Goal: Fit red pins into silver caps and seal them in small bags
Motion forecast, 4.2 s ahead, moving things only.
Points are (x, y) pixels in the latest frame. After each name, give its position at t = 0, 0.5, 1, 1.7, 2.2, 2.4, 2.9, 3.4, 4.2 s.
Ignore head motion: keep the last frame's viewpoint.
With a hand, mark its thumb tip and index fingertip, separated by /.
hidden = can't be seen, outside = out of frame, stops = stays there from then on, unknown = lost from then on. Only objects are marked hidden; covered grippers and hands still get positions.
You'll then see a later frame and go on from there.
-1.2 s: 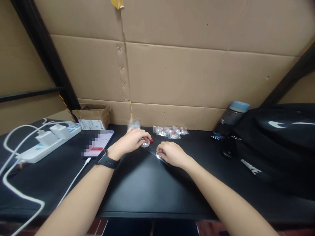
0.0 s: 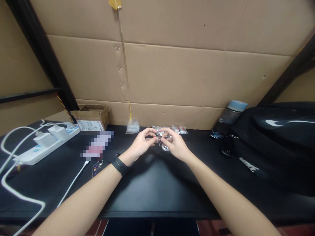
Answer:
silver cap with red pin: (157, 138) (158, 140) (148, 176) (148, 176) (148, 176) (148, 176) (149, 173) stops
silver cap: (160, 136) (160, 139) (155, 145) (147, 162) (148, 175) (143, 177) (145, 173) (147, 169) (150, 170)
red pin: hidden hidden hidden (143, 162) (146, 176) (143, 175) (144, 172) (146, 168) (150, 170)
small clear plastic bag: hidden hidden hidden hidden hidden hidden (133, 128) (133, 125) (137, 141)
left hand: (158, 138)/(157, 133) (159, 139)/(157, 133) (134, 131)/(134, 130) (136, 135)/(138, 133) (134, 134)/(135, 132) (132, 134)/(133, 129) (131, 134)/(133, 130) (130, 128)/(134, 125) (137, 142)/(139, 144)
right hand: (161, 139)/(158, 132) (160, 139)/(156, 134) (154, 148)/(153, 139) (148, 171)/(145, 159) (151, 184)/(146, 172) (154, 192)/(143, 177) (153, 186)/(147, 171) (151, 178)/(142, 165) (152, 179)/(146, 172)

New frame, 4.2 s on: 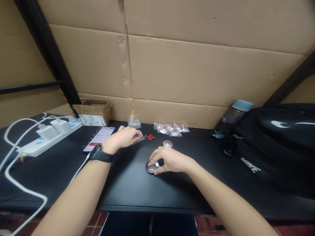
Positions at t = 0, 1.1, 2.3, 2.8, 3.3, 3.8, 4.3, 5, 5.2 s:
silver cap with red pin: (152, 168) (164, 150) (167, 152) (164, 154) (161, 155) (159, 154) (158, 155) (157, 152) hidden
silver cap: (152, 167) (165, 149) (167, 151) (164, 153) (162, 155) (160, 153) (158, 154) (157, 152) hidden
small clear plastic bag: (139, 138) (152, 145) (154, 151) (153, 151) (154, 151) (154, 150) (155, 150) (156, 153) (157, 155)
left hand: (139, 138)/(141, 141) (149, 162)/(159, 157) (146, 166)/(161, 167) (148, 167)/(162, 168) (145, 167)/(161, 169) (145, 168)/(161, 165) (145, 170)/(160, 166) stops
right hand: (154, 175)/(148, 168) (166, 157)/(165, 149) (165, 160)/(166, 154) (164, 165)/(164, 155) (166, 164)/(162, 155) (165, 156)/(163, 157) (166, 159)/(166, 161) (160, 153)/(162, 149) (157, 149)/(159, 145)

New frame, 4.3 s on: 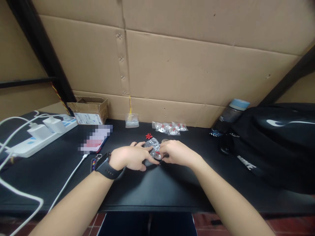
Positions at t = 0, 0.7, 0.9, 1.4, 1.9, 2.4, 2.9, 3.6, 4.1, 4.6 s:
small clear plastic bag: (154, 149) (155, 152) (156, 154) (154, 153) (155, 146) (155, 145) (155, 147) (156, 137) (180, 130) (176, 130)
left hand: (143, 170)/(159, 165) (142, 169)/(159, 167) (141, 169)/(159, 167) (144, 155)/(150, 146) (150, 146)/(148, 148) (150, 145)/(147, 141) (152, 152)/(152, 145) (152, 137)/(150, 131) (144, 134)/(145, 130) (147, 136)/(149, 135)
right hand: (165, 158)/(165, 159) (159, 152)/(160, 148) (156, 148)/(157, 144) (164, 147)/(162, 142) (162, 148)/(162, 147) (160, 144)/(160, 139) (157, 153)/(156, 147) (159, 141)/(160, 142) (174, 130)/(174, 132) (173, 132)/(175, 131)

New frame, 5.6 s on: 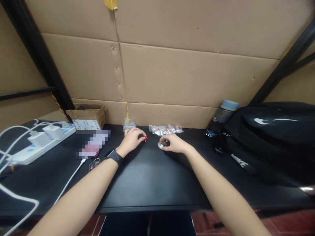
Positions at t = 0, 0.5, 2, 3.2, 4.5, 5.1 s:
silver cap: (162, 144) (161, 138) (154, 137) (153, 151) stops
red pin: (145, 139) (150, 136) (152, 136) (154, 149) stops
right hand: (164, 149)/(161, 144) (163, 144)/(160, 137) (153, 141)/(155, 139) (156, 147)/(156, 148) (164, 147)/(162, 142) (165, 148)/(162, 142)

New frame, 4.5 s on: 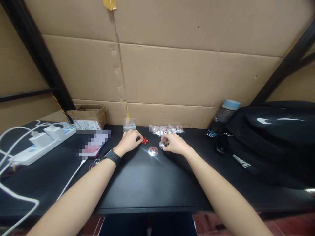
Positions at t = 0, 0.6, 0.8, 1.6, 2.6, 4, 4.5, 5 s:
silver cap: (164, 143) (165, 142) (165, 142) (164, 141) (163, 137) (155, 135) stops
red pin: hidden hidden (146, 141) (145, 140) (147, 135) (151, 136) (151, 134) (154, 136)
left hand: (143, 139)/(143, 141) (142, 139)/(143, 139) (146, 142)/(145, 141) (144, 142)/(146, 141) (147, 134)/(148, 136) (151, 137)/(150, 133) stops
right hand: (165, 148)/(162, 142) (165, 148)/(163, 143) (165, 149)/(163, 143) (163, 146)/(162, 142) (161, 143)/(160, 137) (154, 141)/(158, 134) (155, 139)/(158, 134) (156, 137)/(159, 132)

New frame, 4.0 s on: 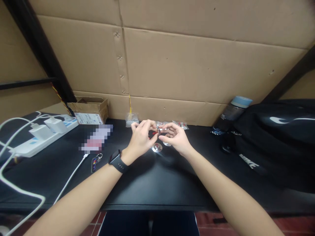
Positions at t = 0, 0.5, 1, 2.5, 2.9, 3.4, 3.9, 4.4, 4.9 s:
silver cap: (157, 147) (157, 147) (157, 147) (157, 148) (156, 144) (158, 133) (159, 132) (161, 134) (173, 130)
silver cap: (160, 132) (159, 130) (161, 132) (167, 151) (169, 149) (162, 133) (162, 132) (163, 134) (173, 128)
red pin: (156, 132) (156, 130) (159, 132) (169, 148) (170, 146) hidden hidden hidden hidden
left hand: (156, 133)/(155, 129) (155, 132)/(154, 129) (157, 133)/(154, 130) (158, 145)/(157, 147) (154, 141)/(154, 143) (155, 131)/(156, 133) (157, 131)/(157, 132) (160, 134)/(159, 135) (136, 128)/(137, 124)
right hand: (160, 138)/(163, 130) (160, 135)/(163, 130) (162, 133)/(164, 128) (173, 148)/(169, 149) (172, 149)/(168, 150) (165, 133)/(165, 135) (164, 131)/(164, 132) (165, 134)/(160, 128) (168, 134)/(166, 126)

